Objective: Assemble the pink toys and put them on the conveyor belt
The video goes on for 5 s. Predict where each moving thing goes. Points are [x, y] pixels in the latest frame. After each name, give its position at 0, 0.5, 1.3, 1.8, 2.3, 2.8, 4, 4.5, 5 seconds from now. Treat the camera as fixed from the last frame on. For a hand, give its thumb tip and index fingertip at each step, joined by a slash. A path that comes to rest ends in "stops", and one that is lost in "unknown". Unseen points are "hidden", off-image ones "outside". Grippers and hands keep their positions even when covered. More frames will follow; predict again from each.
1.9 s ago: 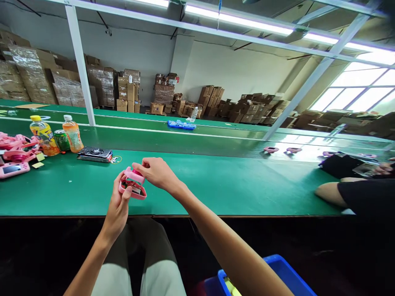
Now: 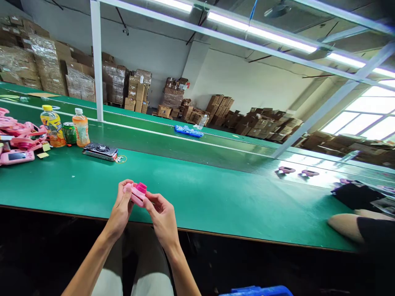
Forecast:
pink toy camera: [137, 193] [168, 174] [190, 152] stops
pink toy camera: hidden hidden outside outside outside outside outside outside [85, 173]
black smartphone: [101, 150] [101, 150] [99, 146] [95, 145] [101, 139] [115, 131] [106, 135] [101, 145] [105, 150]
left hand: [131, 185]/[132, 184] [146, 177]/[147, 172] [146, 180]/[144, 171] [145, 179]/[146, 176] unknown
right hand: [144, 198]/[142, 196] [168, 177]/[172, 180] [106, 152]/[105, 145] [98, 151]/[97, 147] [99, 143]/[106, 133] [121, 125]/[112, 128] [105, 137]/[105, 137] [97, 144]/[97, 139] [98, 166]/[97, 165]

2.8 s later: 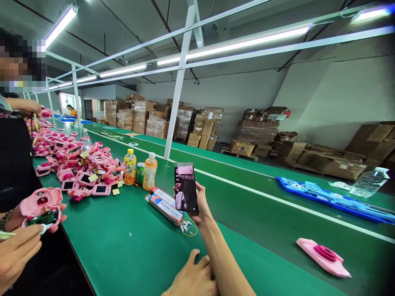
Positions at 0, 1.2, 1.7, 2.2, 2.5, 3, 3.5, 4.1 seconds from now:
pink toy camera: [42, 209] [42, 209] [42, 209] [138, 258] outside outside hidden hidden
black smartphone: [186, 188] [172, 187] [163, 199] [165, 205] stops
left hand: outside/[221, 284] outside/[223, 287] outside/[228, 288] outside [141, 289]/[147, 263] outside outside outside
right hand: [193, 180]/[181, 181] [170, 190]/[169, 187] [160, 197]/[160, 188] [155, 234]/[154, 230] outside outside outside outside

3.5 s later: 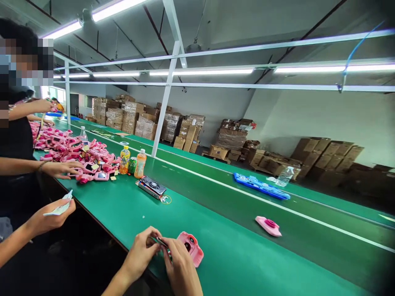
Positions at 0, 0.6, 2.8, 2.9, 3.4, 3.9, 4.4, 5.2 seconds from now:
pink toy camera: [186, 248] [169, 267] [171, 257] [171, 257] [170, 259] stops
left hand: [163, 242]/[163, 241] [166, 239]/[170, 232] [170, 268]/[174, 264] [171, 270]/[174, 263] [169, 272]/[176, 249] [165, 255]/[168, 267] [166, 259]/[169, 266] [161, 281]/[174, 269]
right hand: [163, 248]/[157, 238] [163, 233]/[161, 236] unknown

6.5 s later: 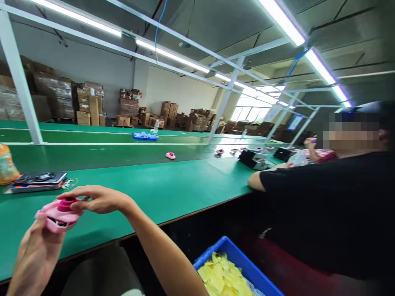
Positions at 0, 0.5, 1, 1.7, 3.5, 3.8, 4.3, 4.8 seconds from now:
pink toy camera: [60, 214] [78, 209] [83, 215] [83, 213] [108, 143] [106, 147] stops
left hand: [51, 207]/[62, 201] [67, 205]/[70, 198] [73, 214]/[75, 210] [75, 209]/[76, 209] [111, 192]/[107, 184] [111, 193]/[107, 185] [107, 191]/[105, 184] [98, 182]/[97, 187]
right hand: [69, 208]/[56, 203] [92, 207]/[93, 210] [87, 221]/[96, 219] [93, 219]/[85, 214] [130, 154]/[140, 152] [128, 160]/[130, 164] unknown

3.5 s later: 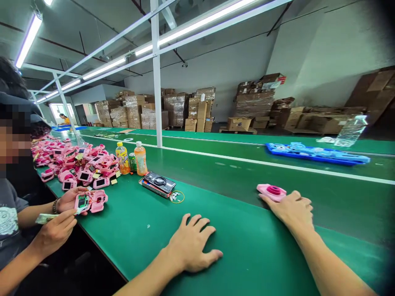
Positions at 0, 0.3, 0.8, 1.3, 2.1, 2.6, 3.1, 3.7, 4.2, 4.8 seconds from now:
pink toy camera: [272, 192] [322, 252] stops
left hand: [225, 255]/[217, 231] [225, 256]/[217, 230] [217, 244]/[213, 227] [204, 220]/[201, 224] [179, 199]/[186, 199] [182, 204]/[189, 208] [181, 202]/[181, 209] [183, 203]/[186, 205] [179, 200]/[182, 208] [180, 200]/[184, 208]
right hand: [264, 189]/[296, 193] [258, 199]/[263, 208] unknown

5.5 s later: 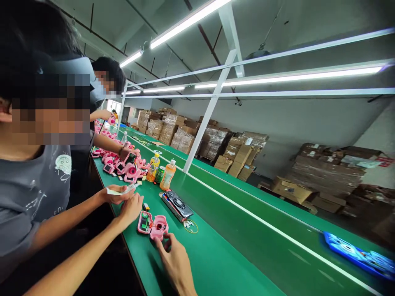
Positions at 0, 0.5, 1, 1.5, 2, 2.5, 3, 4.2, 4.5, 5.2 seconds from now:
pink toy camera: [153, 226] [191, 290] outside outside outside outside outside outside outside outside
left hand: [144, 200]/[145, 203] [181, 246]/[178, 255] [192, 280]/[197, 269] [186, 264]/[188, 284] [189, 267]/[188, 285] [182, 259]/[187, 277] outside outside outside outside
right hand: [161, 236]/[162, 240] [215, 293]/[215, 295] [187, 263]/[185, 266] [187, 261]/[186, 266] [190, 281]/[184, 281] unknown

